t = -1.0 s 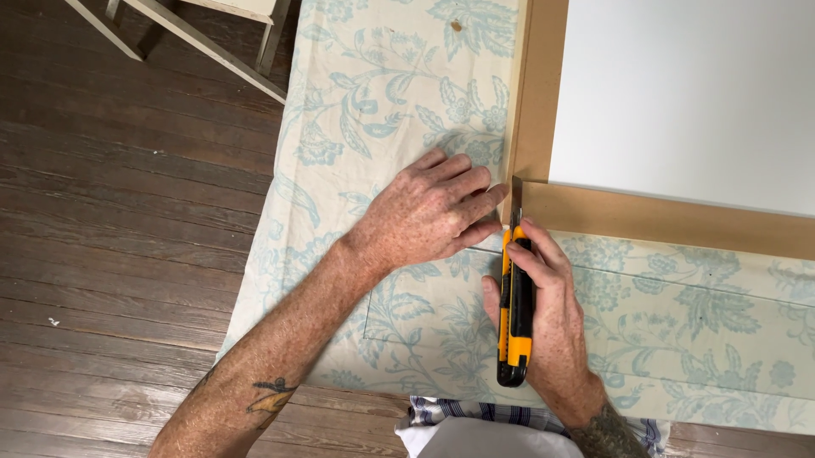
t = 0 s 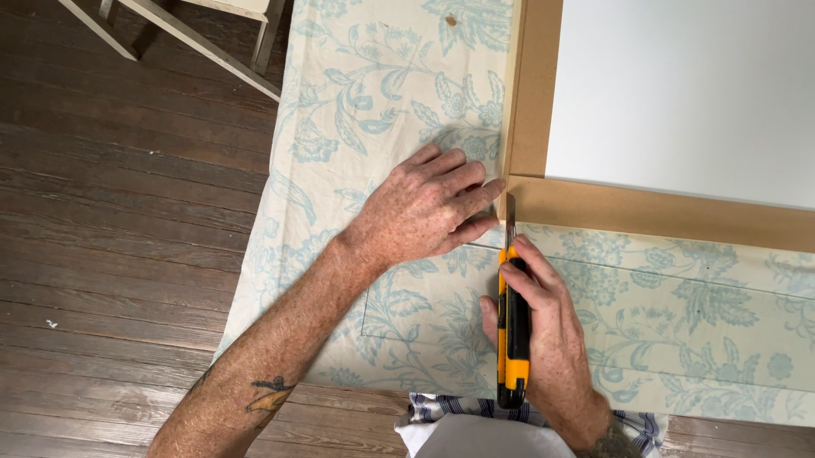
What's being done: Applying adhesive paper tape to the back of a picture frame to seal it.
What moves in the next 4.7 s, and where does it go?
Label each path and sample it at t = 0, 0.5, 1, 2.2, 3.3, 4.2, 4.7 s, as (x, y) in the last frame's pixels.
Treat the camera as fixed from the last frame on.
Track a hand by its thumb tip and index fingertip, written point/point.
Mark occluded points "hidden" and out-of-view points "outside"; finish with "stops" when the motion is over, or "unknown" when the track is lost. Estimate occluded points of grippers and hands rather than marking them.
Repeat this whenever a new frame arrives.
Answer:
yellow and black utility knife: (513, 309) (517, 335) (689, 368) outside outside stops
left hand: (496, 220)/(498, 180) (500, 222)/(497, 182) (496, 224)/(499, 184) (492, 229)/(482, 204) (503, 230)/(490, 215) (499, 229)/(486, 215) (499, 230)/(484, 214)
right hand: (483, 305)/(508, 268) (483, 330)/(509, 286) (598, 376)/(687, 330) outside outside outside outside

